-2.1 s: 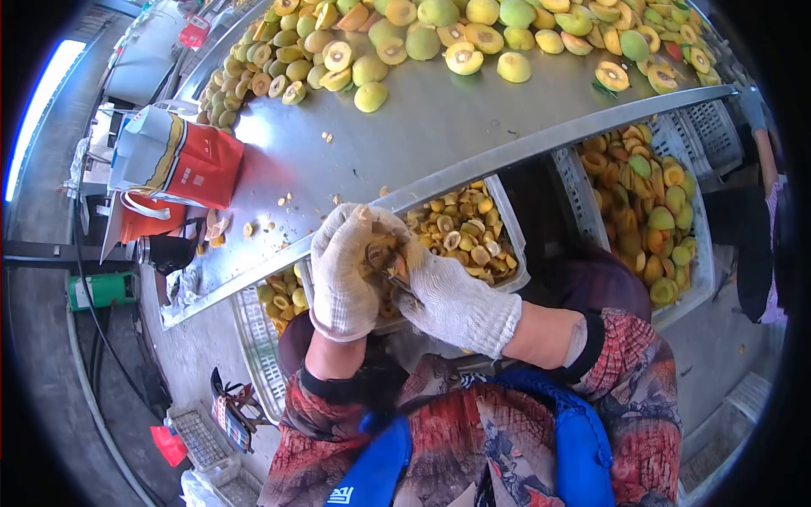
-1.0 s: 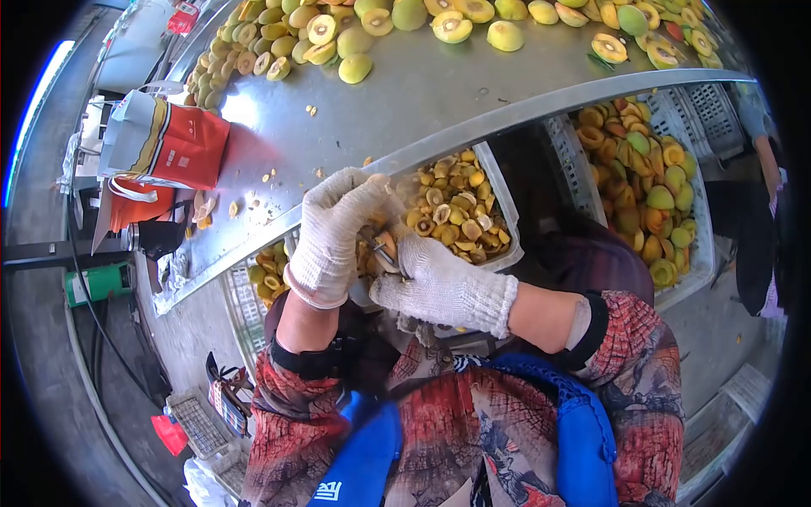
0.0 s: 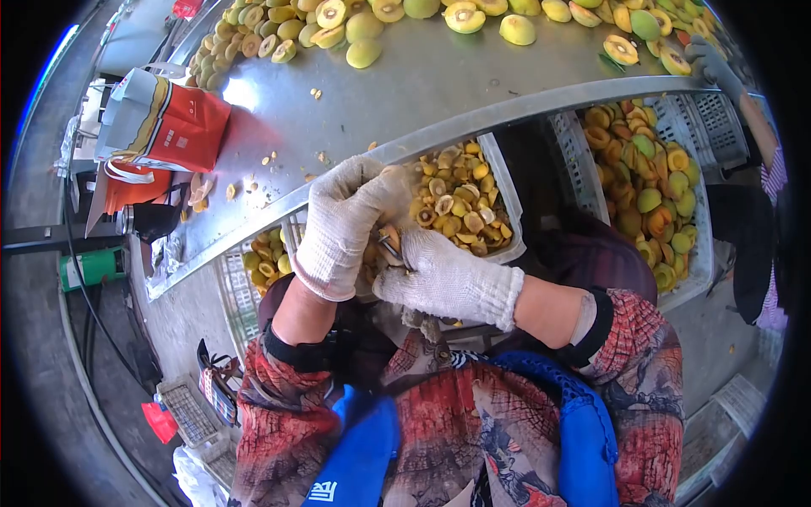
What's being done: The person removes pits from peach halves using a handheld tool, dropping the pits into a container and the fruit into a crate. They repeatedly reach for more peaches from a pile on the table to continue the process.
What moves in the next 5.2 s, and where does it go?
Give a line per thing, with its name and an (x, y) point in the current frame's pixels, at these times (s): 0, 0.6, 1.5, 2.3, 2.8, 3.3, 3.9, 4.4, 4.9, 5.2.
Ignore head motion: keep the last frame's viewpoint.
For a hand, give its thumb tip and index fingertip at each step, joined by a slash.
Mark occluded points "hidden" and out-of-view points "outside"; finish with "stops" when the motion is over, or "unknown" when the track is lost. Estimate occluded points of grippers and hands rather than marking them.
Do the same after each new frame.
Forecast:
wooden-handled pitting tool: (389, 245) (384, 246) (396, 256) (390, 260) (388, 271) (395, 261) (395, 281) (382, 266) (397, 238) (400, 221)
yellow peach half: (375, 210) (373, 214) (395, 230) (381, 230) (387, 241) (366, 222) (377, 243) (343, 225) hidden hidden
left hand: (396, 168)/(396, 188) (363, 173)/(378, 193) (404, 192)/(406, 214) (372, 192)/(389, 209) (383, 211)/(395, 221) (340, 172)/(380, 206) (351, 199)/(392, 227) (292, 171)/(352, 211) (203, 222)/(218, 223) (323, 214)/(326, 192)
right hand: (371, 282)/(376, 263) (372, 296)/(379, 290) (382, 300)/(394, 302) (378, 301)/(394, 304) (375, 318)/(386, 319) (385, 295)/(392, 273) (384, 323)/(393, 320) (376, 318)/(379, 304) (402, 263)/(408, 235) (412, 242)/(413, 222)

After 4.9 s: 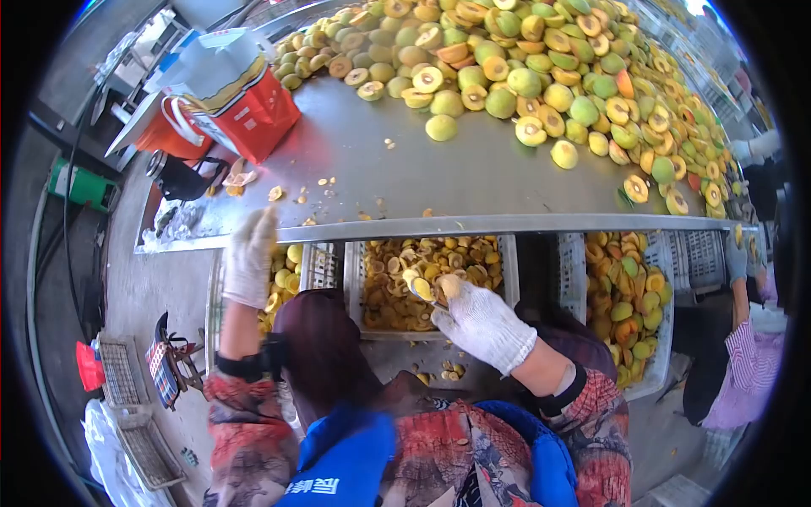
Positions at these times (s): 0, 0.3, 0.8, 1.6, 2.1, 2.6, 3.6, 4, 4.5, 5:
wooden-handled pitting tool: (440, 293) (446, 280) (469, 270) (461, 227) (440, 261) (451, 277) (446, 291) (460, 292) (449, 279) (479, 266)
yellow-green peach half: (441, 128) (441, 128) (444, 126) (420, 202) (416, 247) (435, 246) (439, 264) (442, 267) (378, 231) hidden
left hand: (271, 213)/(277, 220) (408, 257)/(419, 242) (450, 134)/(444, 106) (416, 144)/(453, 167) (429, 201)/(450, 216) (466, 205)/(480, 217) (488, 249)/(475, 259) (486, 233)/(479, 252) (378, 186)/(388, 199) (375, 142)/(372, 86)
right hand: (439, 313)/(447, 293) (450, 299)/(455, 284) (477, 290)/(476, 279) (453, 248)/(464, 227) (438, 287)/(438, 259) (442, 296)/(451, 271) (433, 317)/(442, 305) (451, 321)/(442, 322) (462, 293)/(463, 284) (479, 284)/(479, 265)

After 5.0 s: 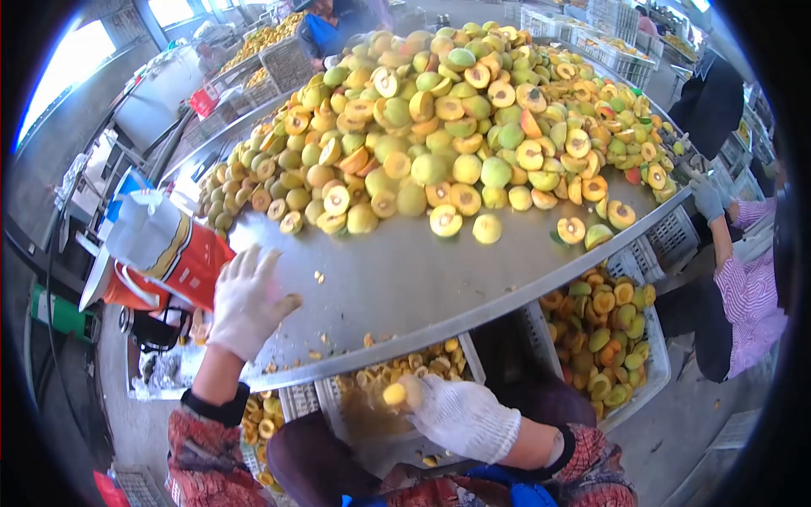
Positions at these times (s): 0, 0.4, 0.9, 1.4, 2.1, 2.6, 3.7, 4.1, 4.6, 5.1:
wooden-handled pitting tool: (409, 394) (444, 335) (466, 284) (435, 300) (444, 275) (431, 287) (424, 282) (433, 275) (438, 275) (426, 279)
red-blushed peach half: hidden hidden hidden hidden hidden hidden (324, 214) (306, 224) stops
left hand: (292, 303)/(273, 250) (414, 154)/(410, 103) (442, 110)/(434, 71) (368, 218)/(379, 191) (400, 125)/(391, 106) (346, 226)/(344, 206) (331, 161)/(324, 161) (343, 121)/(347, 102) (366, 118)/(364, 110) (368, 173)/(361, 161)
right hand: (412, 410)/(411, 391) (441, 357)/(450, 330) (471, 296)/(473, 288) (431, 316)/(437, 298) (438, 289)/(436, 267) (430, 305)/(430, 276) (421, 301)/(419, 275) (427, 290)/(429, 264) (429, 287)/(430, 266) (417, 293)/(425, 275)

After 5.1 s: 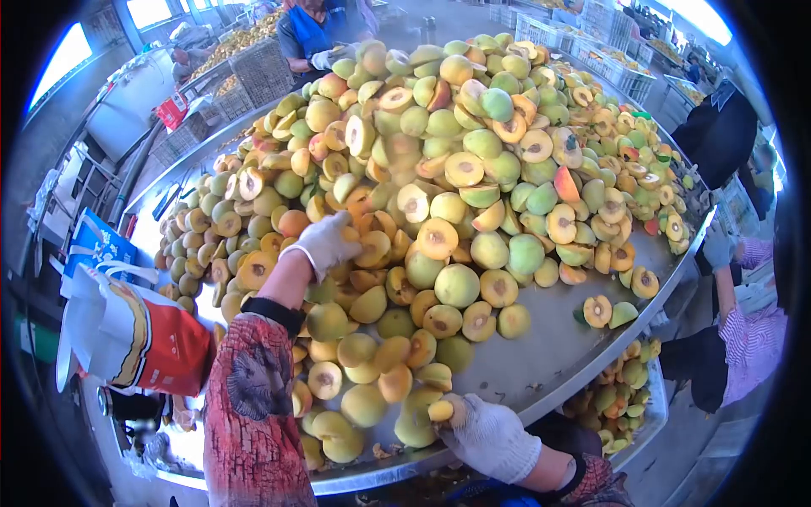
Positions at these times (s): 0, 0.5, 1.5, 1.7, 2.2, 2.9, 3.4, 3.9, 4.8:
wooden-handled pitting tool: (450, 413) (457, 422) (415, 501) (428, 502) outside outside (405, 504) (393, 493) outside
orange-fleshed peach half: hidden (352, 282) outside outside outside outside outside outside outside
left hand: (360, 248)/(349, 225) (358, 294)/(358, 264) (291, 505)/(330, 481) outside/(330, 493) (353, 505)/(379, 492) outside outside/(413, 506) outside outside/(435, 499)
right hand: (441, 431)/(448, 408) (444, 444)/(454, 412) (431, 505)/(431, 496) outside/(439, 502) outside/(421, 506) outside outside outside/(405, 496) outside

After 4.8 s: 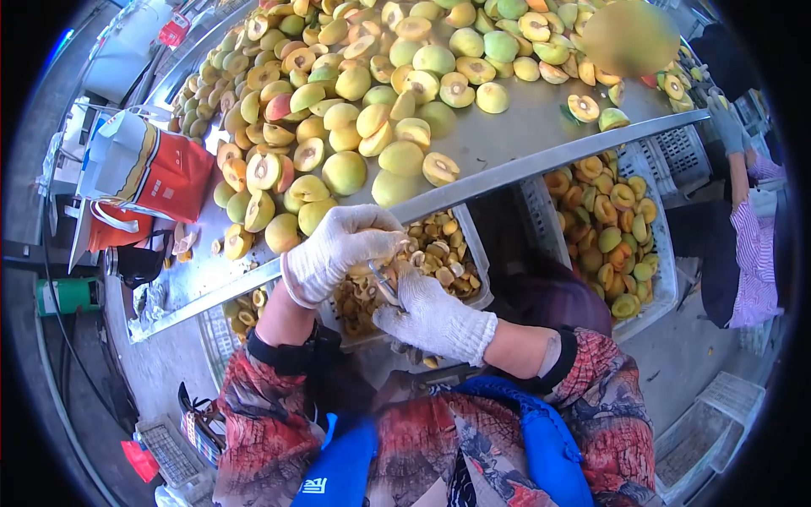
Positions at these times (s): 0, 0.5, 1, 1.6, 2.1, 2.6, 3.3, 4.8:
wooden-handled pitting tool: (385, 284) (384, 279) (381, 286) (385, 283) (390, 285) (397, 272) (393, 252) (621, 125)
orange-fleshed peach half: (364, 264) (369, 256) (364, 266) (369, 266) (378, 260) (391, 237) hidden (358, 217)
left hand: (398, 242)/(399, 241) (393, 224)/(399, 227) (402, 243)/(398, 247) (394, 235)/(400, 241) (385, 238)/(403, 231) (378, 212)/(403, 206) (332, 209)/(330, 204) (376, 212)/(364, 186)
right hand: (375, 317)/(388, 297) (371, 310)/(382, 306) (372, 319)/(372, 311) (377, 325)/(375, 322) (383, 319)/(374, 319) (390, 301)/(397, 288) (417, 274)/(419, 253) (595, 120)/(595, 130)

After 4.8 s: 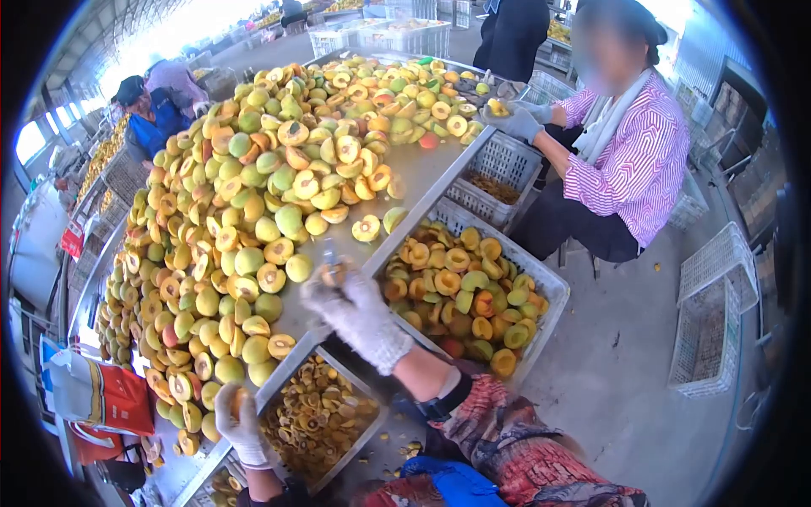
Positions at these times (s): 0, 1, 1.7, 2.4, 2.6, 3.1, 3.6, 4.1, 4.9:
wooden-handled pitting tool: (333, 269) (248, 366) (264, 363) (258, 364) (257, 367) (257, 395) (242, 439) (242, 430) (253, 396)
orange-fleshed peach half: (238, 403) (281, 380) (284, 374) (288, 377) (288, 380) hidden hidden hidden hidden
left hand: (247, 396)/(232, 382) (269, 365)/(262, 345) (271, 358)/(277, 347) (278, 358)/(275, 345) (280, 361)/(274, 348) (286, 407)/(279, 392) (288, 439)/(269, 409) (193, 506)/(186, 500) (219, 398)/(203, 376)
right hand: (306, 286)/(317, 287) (404, 225)/(425, 198) (464, 193)/(478, 185) (470, 194)/(484, 185) (468, 193)/(473, 192) (275, 417)/(275, 397) (254, 454)/(236, 431) (252, 444)/(245, 428) (259, 420)/(253, 403)

